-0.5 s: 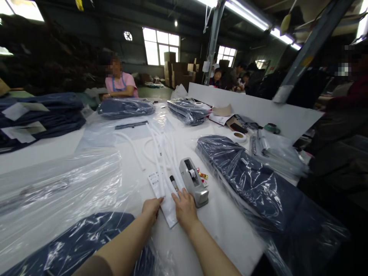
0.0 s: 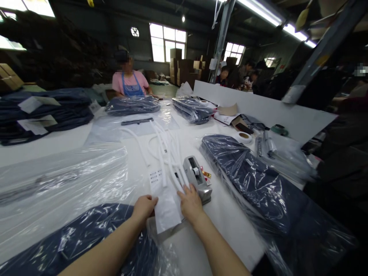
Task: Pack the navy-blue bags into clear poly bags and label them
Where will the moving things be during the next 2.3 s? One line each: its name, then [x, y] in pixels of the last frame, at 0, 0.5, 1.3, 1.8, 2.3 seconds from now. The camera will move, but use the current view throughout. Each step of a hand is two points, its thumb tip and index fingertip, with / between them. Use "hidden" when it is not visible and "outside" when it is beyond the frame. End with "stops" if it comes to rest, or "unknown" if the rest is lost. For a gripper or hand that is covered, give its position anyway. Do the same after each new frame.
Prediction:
navy bag in clear poly bag: [78, 245] [78, 245] [78, 245] [78, 245] outside
barcode label sheet: [164, 201] [175, 234] [179, 244] [183, 226] [183, 226]
small barcode sticker: hidden hidden [191, 255] outside outside
left hand: [157, 199]/[156, 201] [171, 225]/[172, 227] [185, 253]/[191, 252] outside/[188, 266] outside
right hand: [183, 201]/[177, 192] [186, 250]/[188, 219] outside/[187, 269] outside outside

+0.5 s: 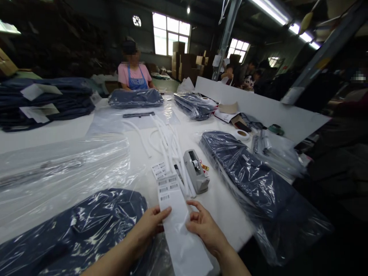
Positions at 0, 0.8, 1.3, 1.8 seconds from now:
navy bag in clear poly bag: [72, 238] [72, 238] [72, 238] outside
barcode label sheet: [175, 215] [179, 223] [182, 209] [182, 209]
small barcode sticker: hidden [189, 230] outside outside
left hand: [173, 205]/[173, 208] [184, 230]/[189, 229] [187, 271]/[187, 240] outside
right hand: [185, 225]/[187, 203] [188, 250]/[186, 241] [205, 272]/[208, 275] outside

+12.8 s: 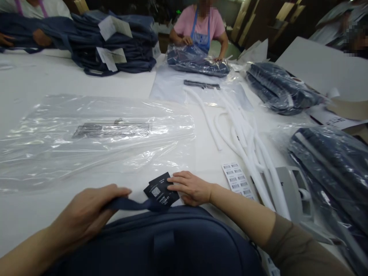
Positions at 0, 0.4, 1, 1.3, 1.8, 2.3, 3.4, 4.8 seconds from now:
navy bag with handles: [164, 247] [166, 253] [169, 263] stops
black hang tag: [162, 190] [157, 193] [160, 190] [161, 197] [181, 196] [183, 194] [181, 194] [195, 188]
white hang tag with QR code: hidden hidden hidden [164, 225] [152, 220] [155, 204] [167, 182] [166, 184]
right hand: [184, 198]/[168, 190] [173, 203]/[165, 195] [173, 212]/[166, 200] [170, 209]/[163, 206] [180, 199]/[178, 203] [183, 195]/[179, 197] [187, 191]/[182, 193] [201, 198]/[197, 200]

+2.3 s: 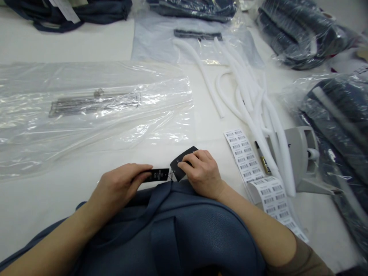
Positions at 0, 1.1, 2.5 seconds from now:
black hang tag: [184, 163] [183, 164] [196, 155]
white hang tag with QR code: [155, 175] [166, 153] [165, 155]
left hand: [149, 174]/[152, 167] [166, 145]/[158, 150] [159, 144]/[154, 152]
right hand: [184, 163]/[181, 166] [188, 160]/[183, 162] [204, 165]/[199, 167]

